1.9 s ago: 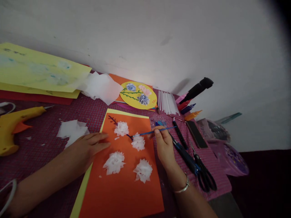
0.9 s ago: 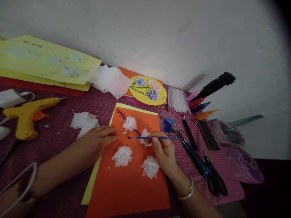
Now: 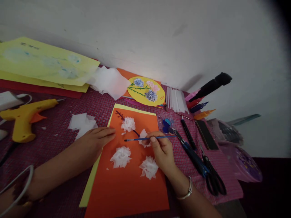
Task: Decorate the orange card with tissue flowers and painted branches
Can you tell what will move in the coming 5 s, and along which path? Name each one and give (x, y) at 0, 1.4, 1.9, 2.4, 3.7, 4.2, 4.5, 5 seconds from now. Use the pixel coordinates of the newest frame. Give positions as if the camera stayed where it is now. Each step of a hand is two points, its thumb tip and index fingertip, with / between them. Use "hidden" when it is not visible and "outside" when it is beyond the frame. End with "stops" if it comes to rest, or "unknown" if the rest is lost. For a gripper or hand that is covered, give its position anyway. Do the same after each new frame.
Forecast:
blue paintbrush: (150, 138) (136, 143) (134, 143) (139, 145) (166, 187) (165, 187) (161, 182) (166, 194)
left hand: (101, 143)/(117, 136) (101, 143)/(108, 149) (101, 143)/(106, 148) (100, 143)/(104, 150) (103, 142)/(107, 141) stops
right hand: (151, 136)/(146, 139) (135, 144)/(129, 141) (133, 144)/(127, 142) (139, 146)/(133, 146) (163, 188)/(156, 184) (159, 185)/(152, 183) (157, 182)/(150, 179) (160, 192)/(153, 190)

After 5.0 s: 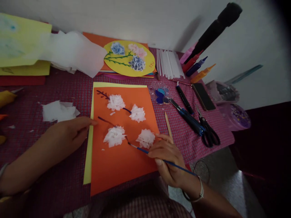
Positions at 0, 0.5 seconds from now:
blue paintbrush: (161, 159) (163, 190)
right hand: (157, 158)/(148, 159) (158, 190)/(150, 193)

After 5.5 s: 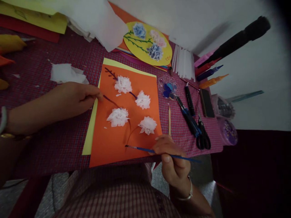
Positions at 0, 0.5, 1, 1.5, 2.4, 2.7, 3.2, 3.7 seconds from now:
blue paintbrush: (163, 154) (161, 167) (166, 159) (169, 161) (166, 150) (165, 147) (169, 140) (171, 139)
right hand: (163, 155)/(154, 154) (156, 166)/(148, 167) (163, 160)/(156, 160) (167, 161)/(158, 162) (168, 152)/(160, 151) (164, 148)/(157, 148) (167, 141)/(162, 138) (169, 141)/(163, 138)

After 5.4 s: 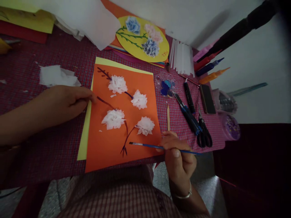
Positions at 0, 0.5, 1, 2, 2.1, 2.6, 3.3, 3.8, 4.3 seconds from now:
blue paintbrush: (165, 148) (182, 124) (159, 96) (161, 94) (159, 94) (118, 69) (113, 75) (121, 75) (116, 74)
left hand: (87, 102)/(93, 103) (88, 101)/(94, 102) (89, 99)/(97, 98) (83, 87)/(85, 93) (80, 83)/(76, 95) (89, 111)/(80, 108) (89, 112)/(82, 109) (95, 109)/(83, 109) (94, 114)/(85, 109)
right hand: (172, 150)/(164, 149) (194, 121)/(180, 121) (172, 88)/(162, 97) (165, 92)/(160, 94) (166, 89)/(160, 91) (119, 58)/(119, 71) (115, 65)/(116, 76) (123, 62)/(123, 73) (115, 63)/(118, 77)

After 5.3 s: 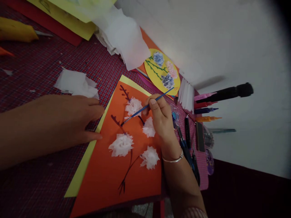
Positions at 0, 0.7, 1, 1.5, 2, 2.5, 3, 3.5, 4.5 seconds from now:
blue paintbrush: (148, 106) (148, 110) (147, 109) (146, 110) (146, 111) (148, 112) (147, 113) (149, 114) outside
right hand: (152, 96)/(146, 106) (152, 100)/(147, 110) (151, 100)/(147, 109) (149, 103)/(144, 110) (145, 106)/(142, 112) (151, 104)/(147, 112) (147, 107)/(145, 115) (151, 107)/(148, 113) outside

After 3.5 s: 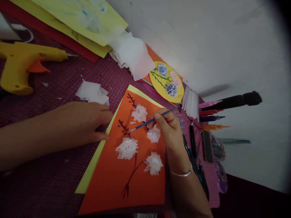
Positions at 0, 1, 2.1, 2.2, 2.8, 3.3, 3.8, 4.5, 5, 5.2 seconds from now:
blue paintbrush: (153, 120) outside (210, 146) (209, 147) (199, 143) (210, 136) (195, 113) (180, 113) (176, 114) (176, 114)
right hand: (155, 113)/(152, 119) outside (209, 146)/(202, 143) (208, 145)/(202, 142) (207, 145)/(202, 142) (222, 143)/(219, 145) (213, 104)/(196, 111) (190, 104)/(177, 110) (188, 105)/(175, 111) (188, 105)/(174, 111)

